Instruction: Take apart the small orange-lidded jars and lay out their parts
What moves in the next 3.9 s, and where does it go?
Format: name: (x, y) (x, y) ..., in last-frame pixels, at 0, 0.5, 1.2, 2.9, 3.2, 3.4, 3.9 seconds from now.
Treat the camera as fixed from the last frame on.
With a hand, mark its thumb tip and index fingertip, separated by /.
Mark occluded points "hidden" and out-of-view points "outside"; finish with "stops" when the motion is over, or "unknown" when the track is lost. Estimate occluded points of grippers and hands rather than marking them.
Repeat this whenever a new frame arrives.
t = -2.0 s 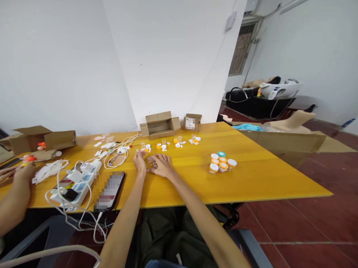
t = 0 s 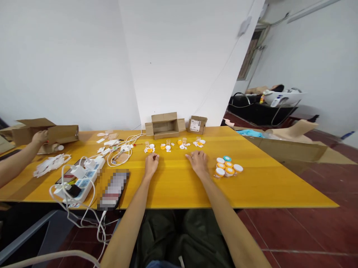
left hand: (159, 155)/(158, 158) (160, 157)/(160, 159) (174, 167)/(177, 166) (221, 160)/(221, 152) (221, 160)/(226, 156) (223, 157)/(226, 152) (225, 155)/(223, 145)
right hand: (186, 155)/(190, 155) (204, 148)/(209, 150) (212, 142)/(217, 143) unknown

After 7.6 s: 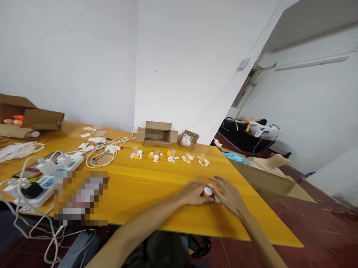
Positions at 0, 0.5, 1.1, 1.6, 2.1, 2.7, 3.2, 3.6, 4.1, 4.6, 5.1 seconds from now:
small orange-lidded jar: (190, 188) (175, 181) (155, 172) (158, 171) (158, 173) stops
right hand: (211, 185)/(207, 181) (207, 189)/(206, 184) (155, 170)/(156, 175) (158, 171)/(157, 173) (154, 177)/(157, 172) (153, 177)/(157, 175) stops

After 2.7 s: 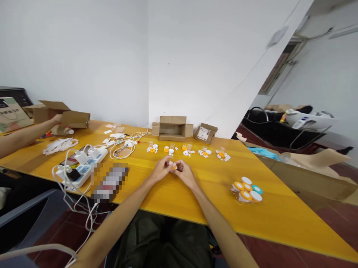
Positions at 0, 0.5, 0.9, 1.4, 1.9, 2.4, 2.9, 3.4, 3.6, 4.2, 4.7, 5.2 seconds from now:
clear plastic jar cup: hidden hidden hidden hidden hidden (166, 161) (152, 158) stops
left hand: (176, 164)/(173, 163) (175, 163)/(173, 164) (174, 163)/(168, 168) (176, 163)/(172, 167) (177, 165)/(174, 164) (169, 157)/(164, 163) (152, 156)/(152, 156) (152, 158)/(150, 154) (159, 156)/(160, 153) (171, 167)/(174, 167) stops

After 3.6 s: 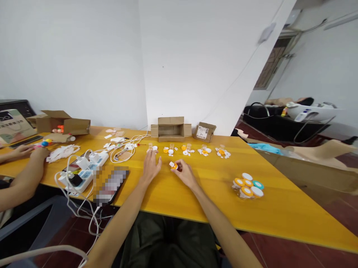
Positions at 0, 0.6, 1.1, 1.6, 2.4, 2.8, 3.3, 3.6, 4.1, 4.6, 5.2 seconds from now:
left hand: (159, 158)/(160, 154) (172, 167)/(175, 167) (172, 166)/(174, 167) (173, 165)/(173, 168) (173, 165)/(173, 166) (172, 165)/(172, 166) (169, 163)/(170, 163) (169, 164)/(170, 164) (170, 165)/(170, 165) (169, 164)/(171, 165) (170, 160)/(170, 159)
right hand: (172, 169)/(173, 166) (171, 169)/(172, 166) (171, 170)/(171, 168) (170, 169)/(170, 168) (170, 169)/(169, 167) (170, 169)/(169, 166) (172, 169)/(173, 165) (173, 167)/(173, 165) (153, 182)/(149, 177) (116, 232)/(115, 220) (172, 164)/(170, 162)

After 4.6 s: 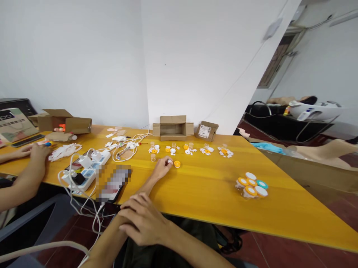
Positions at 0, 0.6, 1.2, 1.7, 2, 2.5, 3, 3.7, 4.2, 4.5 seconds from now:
white plastic jar insert: (169, 161) (169, 158) (173, 162) stops
left hand: (172, 163)/(173, 164) (172, 160)/(172, 159) (178, 165)/(178, 161) (178, 165)/(178, 162) (179, 166)/(179, 163) (178, 165)/(178, 163) (169, 164)/(172, 166) (162, 163)/(168, 161) (177, 162)/(178, 161) (178, 162)/(177, 161)
right hand: (119, 231)/(118, 219) (175, 163)/(172, 161) (176, 162)/(174, 168) (177, 160)/(176, 169) (177, 161)/(177, 170) (178, 160)/(178, 170) (177, 160)/(176, 169) (175, 162)/(175, 166) (175, 163)/(173, 162) (176, 162)/(173, 163)

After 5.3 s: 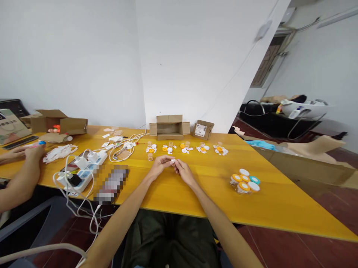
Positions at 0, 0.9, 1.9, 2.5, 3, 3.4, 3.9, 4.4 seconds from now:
left hand: (175, 162)/(174, 160) (174, 161)/(174, 158) (171, 160)/(174, 159) (158, 161)/(162, 165) (158, 162)/(162, 166) (159, 162)/(164, 163) (160, 164)/(166, 164) (168, 170)/(173, 164)
right hand: (173, 160)/(173, 168) (174, 160)/(174, 168) (173, 161)/(173, 169) (166, 169)/(165, 171) (173, 164)/(170, 162) (172, 166)/(169, 161) stops

